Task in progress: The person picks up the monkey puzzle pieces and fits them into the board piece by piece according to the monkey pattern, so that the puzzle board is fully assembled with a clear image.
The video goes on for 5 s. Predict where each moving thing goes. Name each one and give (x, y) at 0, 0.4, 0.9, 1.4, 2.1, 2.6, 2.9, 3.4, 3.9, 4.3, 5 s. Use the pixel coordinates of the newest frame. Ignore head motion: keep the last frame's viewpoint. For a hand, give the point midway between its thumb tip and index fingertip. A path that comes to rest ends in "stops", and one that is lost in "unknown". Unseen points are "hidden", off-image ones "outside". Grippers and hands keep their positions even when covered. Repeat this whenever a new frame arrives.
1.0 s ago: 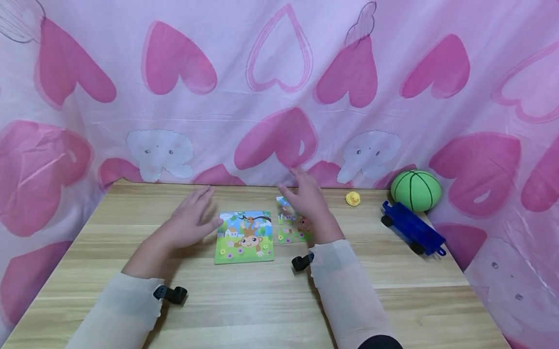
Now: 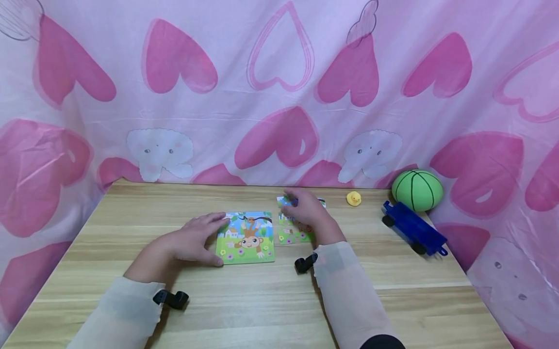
square monkey puzzle board: (245, 238) (247, 232) (249, 223) stops
cloud and tree corner puzzle piece: (286, 203) (285, 202) (286, 200) (285, 199) (259, 196) (241, 200) (237, 203) stops
left hand: (226, 241) (227, 236) (230, 228) stops
right hand: (283, 199) (284, 200) (283, 199) (284, 198) (257, 194) (239, 197) (235, 200) (235, 204) stops

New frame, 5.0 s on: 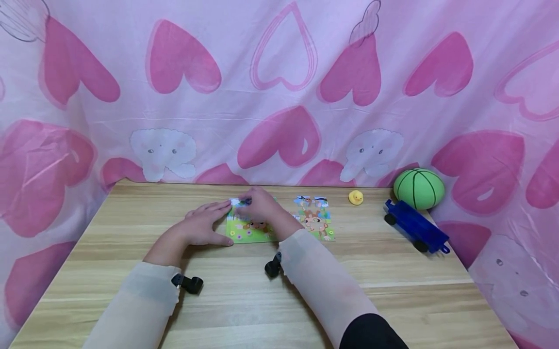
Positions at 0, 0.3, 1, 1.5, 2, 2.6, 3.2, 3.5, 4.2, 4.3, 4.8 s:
sky and branch edge puzzle piece: (304, 202) (304, 202) (304, 202) (303, 201) (304, 200) (304, 199) (285, 200) (271, 200) (257, 200) stops
right hand: (236, 204) (257, 190) (310, 193) (307, 199) (306, 200) (307, 200) (283, 198) (267, 198) (253, 200) stops

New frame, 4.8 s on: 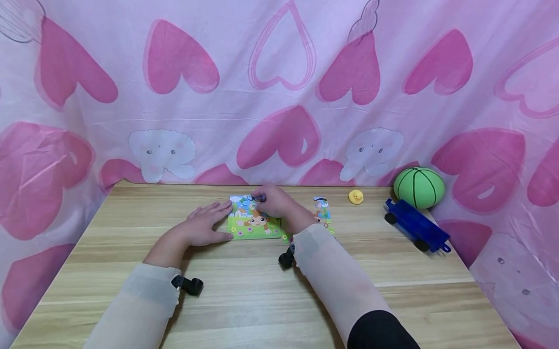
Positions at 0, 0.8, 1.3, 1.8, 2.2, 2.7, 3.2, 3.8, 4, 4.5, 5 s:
right hand: (252, 201) (251, 202) (249, 202) (264, 188) (306, 189) (323, 198) (324, 200) (323, 199) (323, 199) (322, 198) (319, 191)

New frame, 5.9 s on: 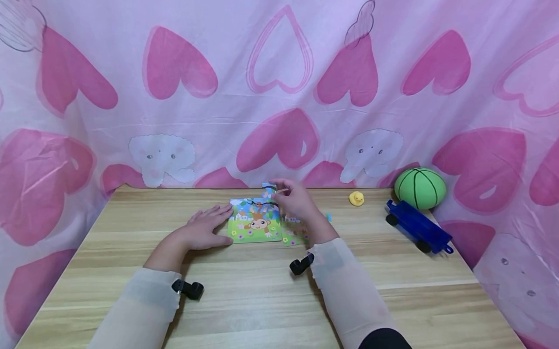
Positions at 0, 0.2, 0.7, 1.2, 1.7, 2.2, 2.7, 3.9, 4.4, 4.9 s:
sky and branch corner puzzle piece: (269, 190) (271, 196) (270, 204) stops
white fence puzzle piece: (291, 220) (291, 220) (291, 220) (291, 220) (291, 220) (291, 220) (291, 220) (291, 218) (292, 215) (269, 212)
right hand: (271, 188) (272, 194) (269, 202) (270, 203) (269, 203) (268, 204) (278, 200) (289, 219) (288, 214) (267, 209)

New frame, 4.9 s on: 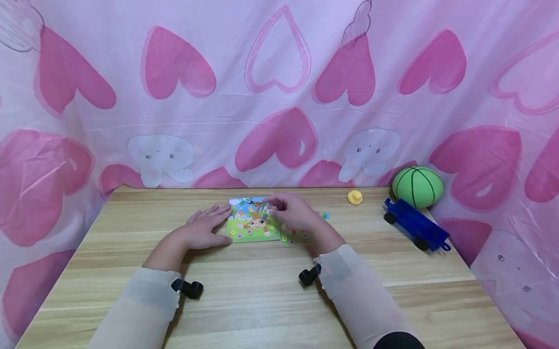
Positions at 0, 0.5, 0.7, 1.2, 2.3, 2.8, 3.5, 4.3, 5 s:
white fence puzzle piece: (268, 211) (240, 210) (238, 213) (239, 217) stops
right hand: (266, 208) (238, 208) (236, 210) (239, 218) (238, 219) (237, 218) (242, 208) (310, 198) (308, 214)

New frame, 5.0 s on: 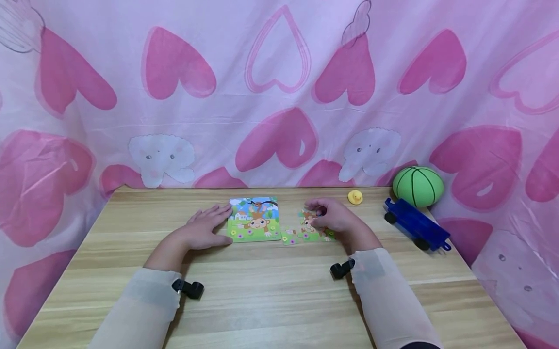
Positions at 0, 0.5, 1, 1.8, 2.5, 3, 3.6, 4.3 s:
monkey face puzzle piece: (309, 219) (308, 218) (308, 214) (288, 216) (261, 214) (257, 216) stops
right hand: (309, 214) (308, 215) (308, 212) (287, 204) (251, 203) (252, 209) (252, 217) (251, 217)

